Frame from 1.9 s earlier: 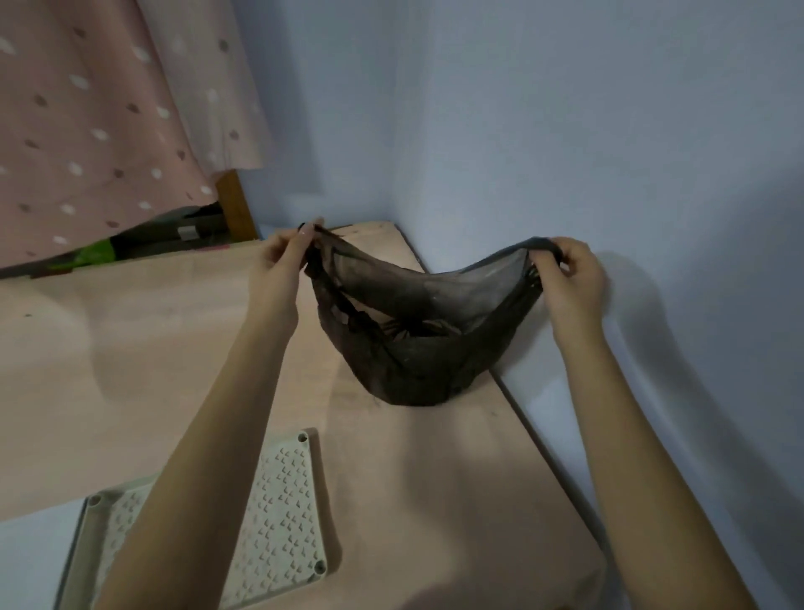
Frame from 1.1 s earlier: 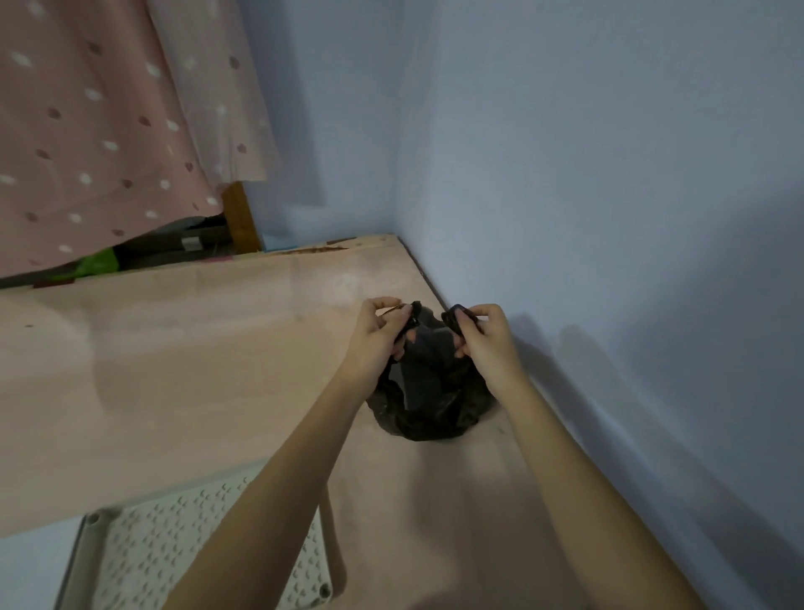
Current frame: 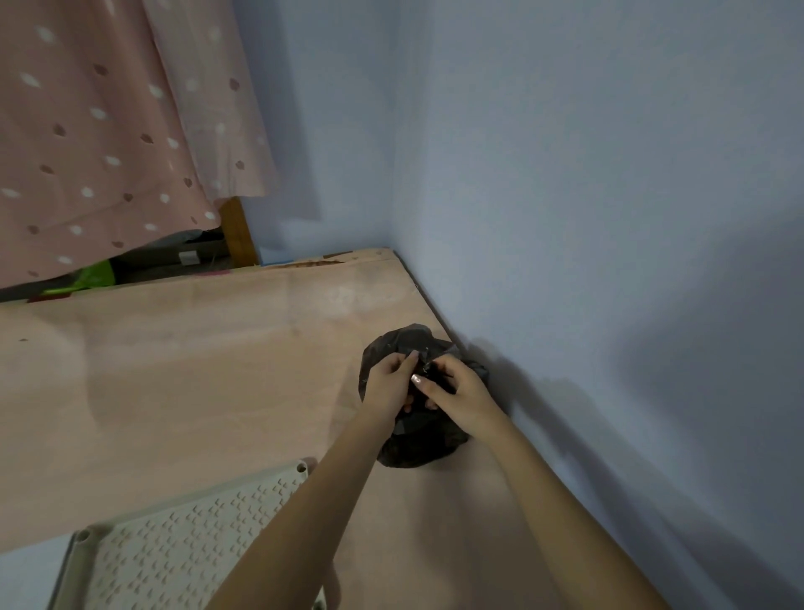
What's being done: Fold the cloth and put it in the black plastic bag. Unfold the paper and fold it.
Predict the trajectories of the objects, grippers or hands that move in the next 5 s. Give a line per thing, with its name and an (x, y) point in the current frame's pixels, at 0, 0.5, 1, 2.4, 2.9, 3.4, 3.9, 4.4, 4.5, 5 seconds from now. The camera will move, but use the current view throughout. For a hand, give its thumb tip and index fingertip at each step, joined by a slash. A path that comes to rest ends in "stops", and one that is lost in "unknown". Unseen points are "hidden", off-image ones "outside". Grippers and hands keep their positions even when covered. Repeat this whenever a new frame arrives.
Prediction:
black plastic bag: (418, 399) (415, 390) (418, 395) (413, 385) (413, 387) (404, 385) stops
left hand: (414, 351)/(420, 371) (436, 394)/(447, 392) (416, 373)/(425, 358) (319, 377)/(318, 374) (315, 381)/(314, 380) (303, 372)/(300, 380) (274, 424)/(285, 431) outside outside outside
right hand: (415, 377)/(417, 369) (442, 362)/(446, 375) (439, 363)/(438, 367) (510, 397)/(515, 402) (512, 401)/(515, 404) (508, 374)/(525, 370) (337, 428)/(333, 413) (212, 581)/(209, 553) outside outside

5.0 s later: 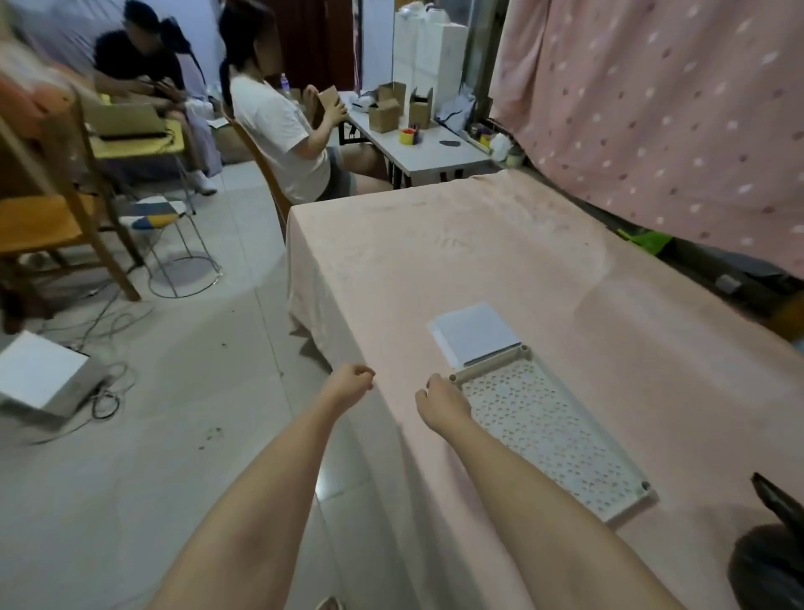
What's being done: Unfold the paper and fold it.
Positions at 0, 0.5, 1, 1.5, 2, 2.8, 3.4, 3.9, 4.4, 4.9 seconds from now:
white and gray paper pad: (474, 333) (474, 333) (474, 333) (472, 334) (459, 295) (442, 293) (439, 289) (434, 274) (459, 276) (458, 290)
left hand: (363, 380)/(373, 379) (387, 345)/(396, 351) (434, 306)/(432, 304) (468, 323)/(459, 326) (455, 281)/(454, 278) (438, 276)/(435, 273) (417, 286)/(421, 273) (431, 254)/(437, 252) (482, 234)/(485, 244) (472, 258)/(472, 260)
right hand: (425, 388)/(432, 387) (444, 356)/(448, 358) (466, 326)/(482, 327) (468, 327)/(481, 333) (468, 296)/(469, 305) (456, 297)/(457, 300) (432, 298)/(445, 308) (434, 297)/(464, 279) (496, 268)/(500, 271) (498, 278)/(503, 286)

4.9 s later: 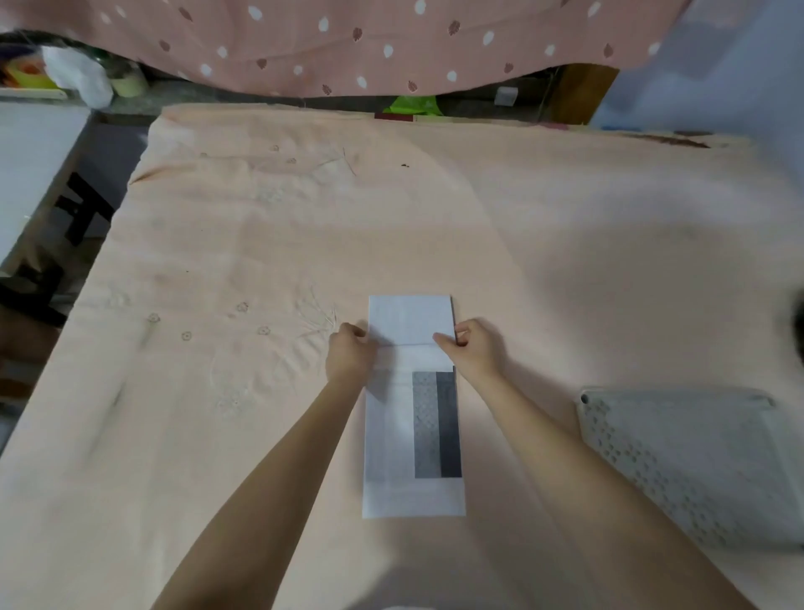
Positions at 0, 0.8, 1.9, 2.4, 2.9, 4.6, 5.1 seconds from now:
white and gray paper pad: (412, 400) (412, 401) (411, 357) (410, 369) (413, 368) (402, 379) (325, 387)
left hand: (371, 342)/(362, 337) (388, 308)/(390, 310) (376, 251)/(381, 252) (393, 299)/(391, 300) (407, 274)/(398, 292) (330, 242)/(325, 247) (238, 247)/(237, 254)
right hand: (439, 336)/(453, 338) (457, 298)/(460, 315) (441, 260)/(434, 260) (376, 404)/(402, 391) (375, 429)/(393, 417) (347, 426)/(359, 374) (230, 447)/(230, 403)

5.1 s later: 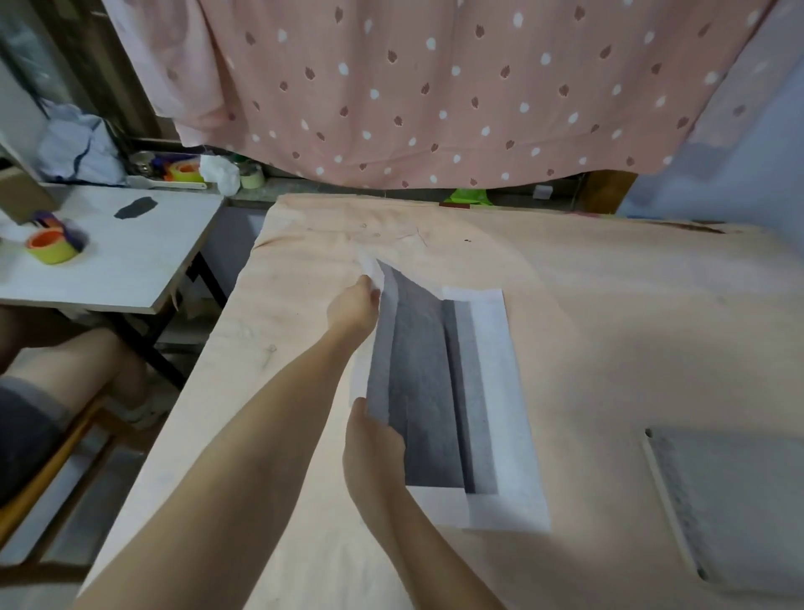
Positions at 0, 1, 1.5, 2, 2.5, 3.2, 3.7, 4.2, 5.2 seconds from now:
white and gray paper pad: (437, 392) (403, 393) (399, 395) (397, 394) (395, 388) (396, 388) (397, 386) (397, 383) (460, 393)
left hand: (370, 286)/(364, 292) (323, 334)/(316, 345) (366, 335)/(360, 335) (453, 412)/(458, 395) (475, 408)/(458, 396) (447, 348)/(455, 308) (457, 327)/(447, 315) (455, 339)/(461, 321) (619, 330)/(608, 340)
right hand: (364, 435)/(363, 401) (285, 493)/(292, 462) (365, 465)/(389, 446) (436, 480)/(485, 470) (470, 456)/(478, 457) (448, 440)/(451, 442) (442, 421)/(464, 412) (459, 393)/(451, 422) (672, 432)/(664, 450)

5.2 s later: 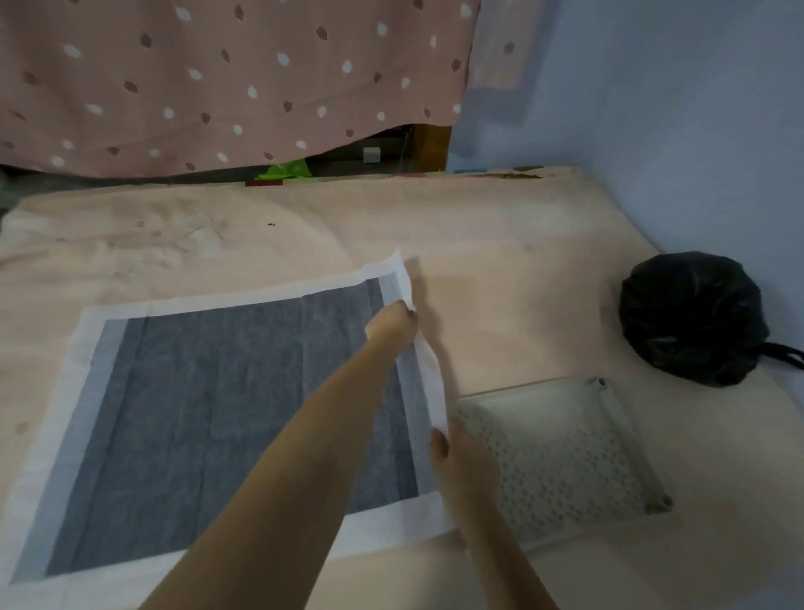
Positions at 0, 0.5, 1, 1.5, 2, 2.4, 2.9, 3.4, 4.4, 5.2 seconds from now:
white and gray paper pad: (245, 415) (258, 409) (253, 409) (253, 409) (253, 409) (257, 408) (251, 407) (249, 412) (156, 438) (201, 434)
left hand: (405, 308)/(401, 319) (349, 425)/(348, 392) (253, 582)/(254, 521) (215, 593)/(224, 537) (232, 579)/(246, 550) (214, 544)/(212, 549) (164, 562)/(202, 530) (113, 595)/(157, 558) outside (29, 256)/(56, 255)
right hand: (442, 414)/(445, 431) (416, 487)/(422, 455) (259, 585)/(268, 513) (251, 569)/(271, 550) (253, 595)/(266, 530) (251, 582)/(276, 542) (293, 527)/(294, 522) (349, 562)/(340, 520) (330, 415)/(319, 404) (310, 235)/(315, 247)

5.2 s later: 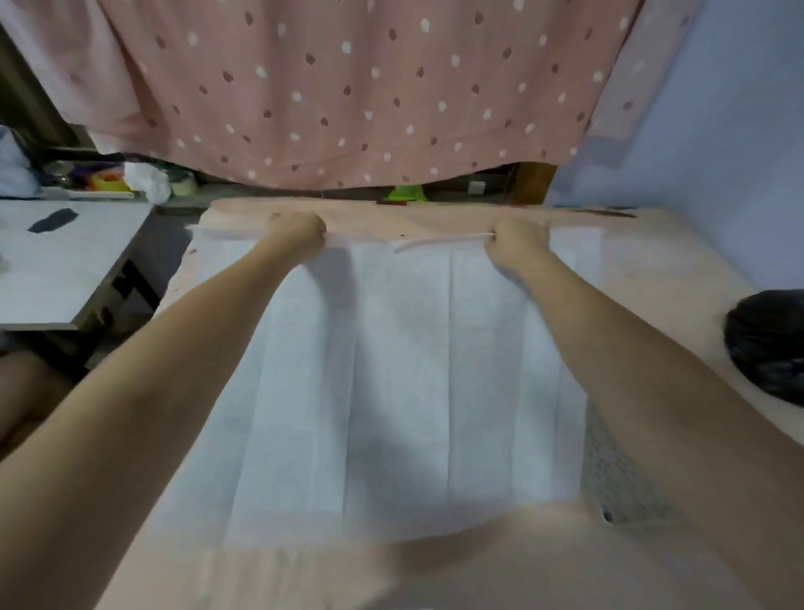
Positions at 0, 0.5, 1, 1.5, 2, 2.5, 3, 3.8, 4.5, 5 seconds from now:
white and gray paper pad: (389, 377) (387, 394) (380, 391) (380, 391) (380, 391) (380, 391) (380, 389) (387, 410) (388, 386) (383, 385)
left hand: (309, 230)/(314, 233) (305, 293)/(313, 294) (369, 373)/(359, 356) (361, 375)/(353, 354) (342, 458)/(328, 433) (386, 520)/(374, 487) (316, 504)/(328, 486) (282, 525)/(290, 519) (295, 401)/(293, 403) (372, 435)/(367, 408)
right hand: (496, 234)/(494, 244) (460, 290)/(450, 288) (415, 356)/(418, 338) (436, 372)/(443, 358) (437, 465)/(448, 442) (428, 496)/(426, 480) (471, 491)/(459, 491) (521, 510)/(512, 521) (493, 391)/(492, 397) (423, 428)/(426, 402)

